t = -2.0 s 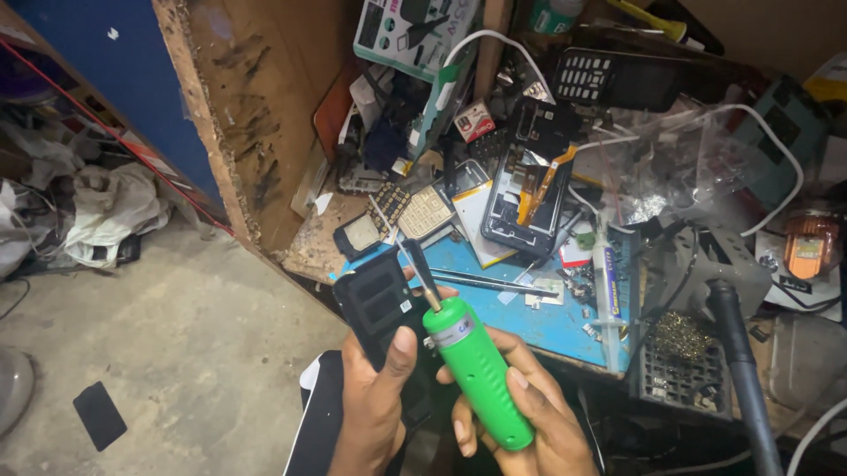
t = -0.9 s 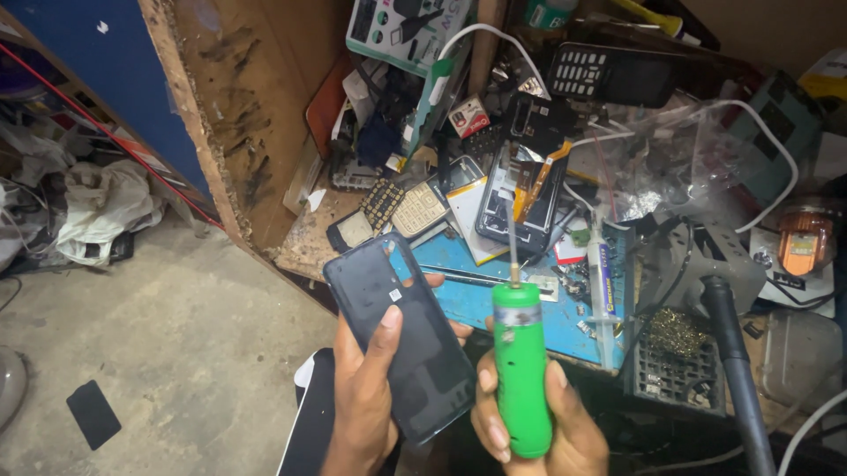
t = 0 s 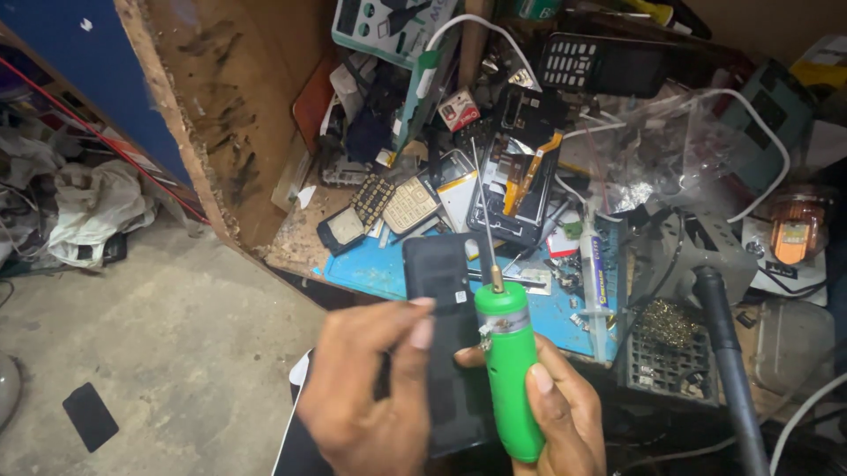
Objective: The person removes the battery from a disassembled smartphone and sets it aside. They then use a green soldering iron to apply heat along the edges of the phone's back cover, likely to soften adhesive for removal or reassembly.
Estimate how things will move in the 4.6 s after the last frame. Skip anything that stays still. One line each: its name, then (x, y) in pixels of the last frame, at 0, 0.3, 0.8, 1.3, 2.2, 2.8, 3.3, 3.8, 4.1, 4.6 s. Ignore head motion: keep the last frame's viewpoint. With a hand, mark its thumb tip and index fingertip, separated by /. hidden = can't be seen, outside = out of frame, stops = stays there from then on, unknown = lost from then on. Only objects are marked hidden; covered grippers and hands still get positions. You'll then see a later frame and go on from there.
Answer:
green electric tool with metal rod: (511, 364) (512, 365) (507, 363) (501, 368) (527, 364) (534, 368) (516, 365) (514, 389) (501, 404) (482, 397)
black phone back cover: (449, 344) (448, 345) (448, 333) (446, 342) (471, 339) (477, 341) (458, 343) (409, 331) (408, 333) (396, 331)
tiny silver metal part: (486, 335) (485, 329) (482, 326) (460, 312) hidden hidden hidden hidden hidden hidden
left hand: (426, 319)/(412, 301) (509, 355)/(469, 305) (488, 329)/(465, 316) (462, 314)/(453, 305) (317, 176)/(324, 155) (367, 238)/(365, 222) (468, 326)/(476, 291) (369, 302)/(440, 287) (340, 314)/(440, 293) (340, 314)/(408, 280)
right hand: (545, 369)/(502, 332) (541, 369)/(507, 328) (527, 377)/(507, 327) (521, 381)/(507, 330) (548, 368)/(528, 333) (556, 372)/(533, 338) (540, 376)/(516, 331) (546, 385)/(523, 315) (535, 366)/(500, 318) (509, 371)/(482, 312)

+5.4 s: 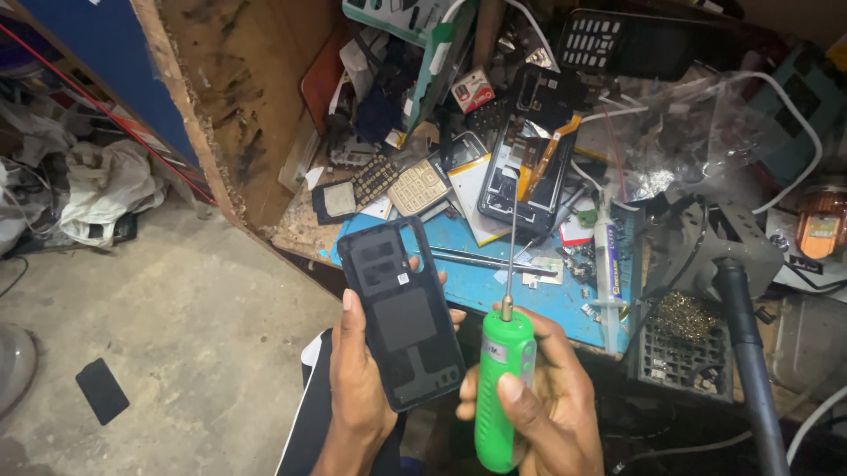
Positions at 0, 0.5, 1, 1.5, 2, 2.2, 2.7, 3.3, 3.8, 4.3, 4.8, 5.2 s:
green electric tool with metal rod: (503, 385) (501, 395) (508, 401) (501, 399) (487, 413) (472, 415) stops
black phone back cover: (401, 315) (403, 315) (403, 313) (400, 312) (396, 312) (402, 313) (413, 320) stops
left hand: (343, 293)/(412, 263) (344, 294)/(412, 264) (345, 293)/(412, 265) (343, 294)/(411, 264) (378, 293)/(402, 265) (388, 295)/(402, 267) (405, 303)/(401, 263) stops
right hand: (505, 373)/(505, 313) (535, 354)/(494, 310) (535, 352)/(486, 319) (532, 354)/(484, 310) (496, 371)/(460, 334) (483, 376)/(447, 339) (467, 382)/(452, 346) (465, 371)/(454, 338) stops

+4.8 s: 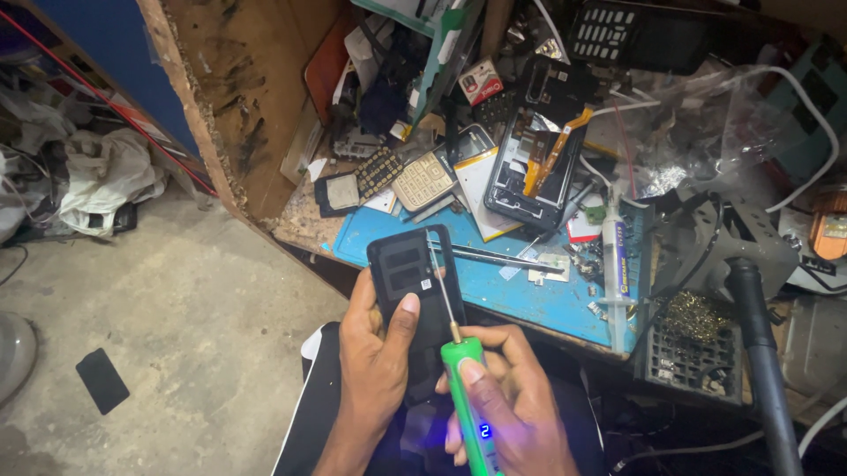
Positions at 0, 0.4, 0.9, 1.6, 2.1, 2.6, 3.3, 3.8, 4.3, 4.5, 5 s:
green electric tool with metal rod: (472, 407) (469, 410) (470, 409) (472, 408) (470, 409) (467, 410) (460, 414) (457, 414) (464, 410) stops

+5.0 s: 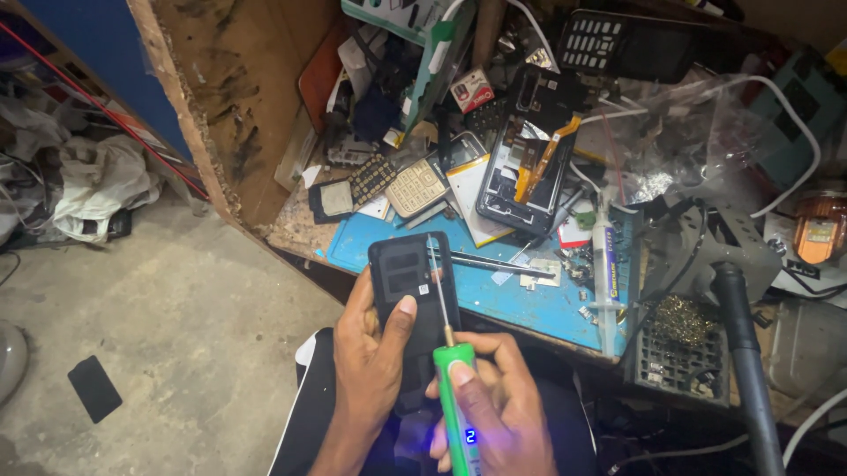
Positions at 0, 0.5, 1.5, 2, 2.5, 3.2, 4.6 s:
green electric tool with metal rod: (461, 413) (463, 411) (463, 413) (458, 413) (450, 422) (473, 397) (464, 364)
black phone back cover: (416, 325) (416, 324) (415, 324) (416, 322) (416, 326) (407, 278) (419, 274)
left hand: (412, 298)/(406, 258) (411, 299)/(407, 257) (411, 298)/(409, 258) (410, 297)/(408, 257) (411, 296)/(404, 256) (399, 250)/(389, 214) (416, 244)/(402, 197)
right hand: (459, 368)/(457, 336) (460, 368)/(457, 336) (458, 367)/(453, 337) (455, 369)/(451, 336) (446, 386)/(441, 342) (483, 357)/(467, 316) (465, 317)/(454, 289)

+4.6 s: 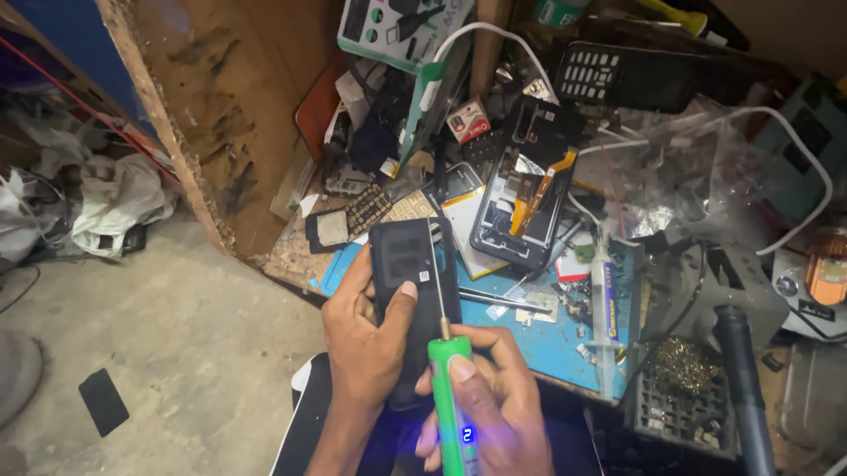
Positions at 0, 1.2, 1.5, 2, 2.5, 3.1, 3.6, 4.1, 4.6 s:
green electric tool with metal rod: (458, 410) (450, 403) (443, 409) (445, 407) (446, 406) (438, 409) (435, 413) stops
right hand: (460, 362)/(451, 328) (452, 357)/(445, 332) (443, 363)/(433, 334) (445, 358)/(434, 336) (444, 358)/(433, 337) (439, 364)/(427, 339) (439, 370)/(419, 344) (440, 369)/(426, 345) (444, 373)/(426, 349)

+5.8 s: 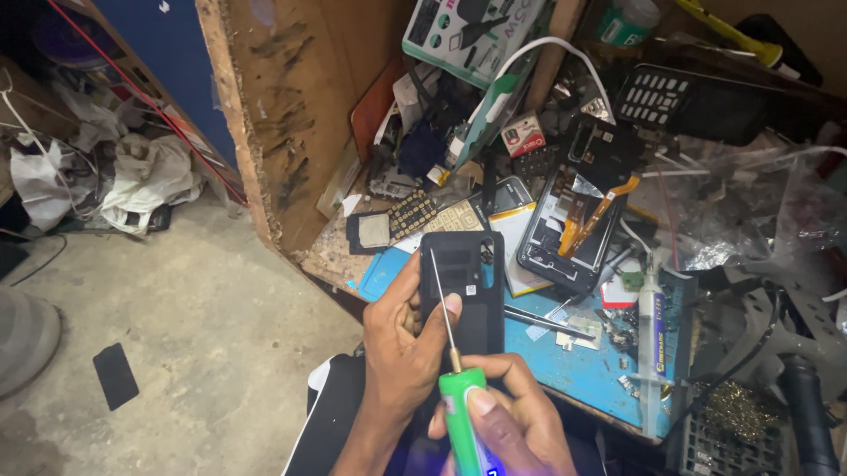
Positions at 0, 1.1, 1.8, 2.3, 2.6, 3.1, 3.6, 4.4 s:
green electric tool with metal rod: (474, 438) (480, 436) (474, 436) (477, 434) (480, 432) (487, 432) (493, 431) (495, 431)
right hand: (482, 395)/(463, 365) (490, 388)/(468, 361) (480, 389)/(465, 363) (484, 386)/(468, 356) (489, 385)/(471, 355) (499, 383)/(482, 351) (505, 379)/(488, 353) (507, 380)/(489, 350)

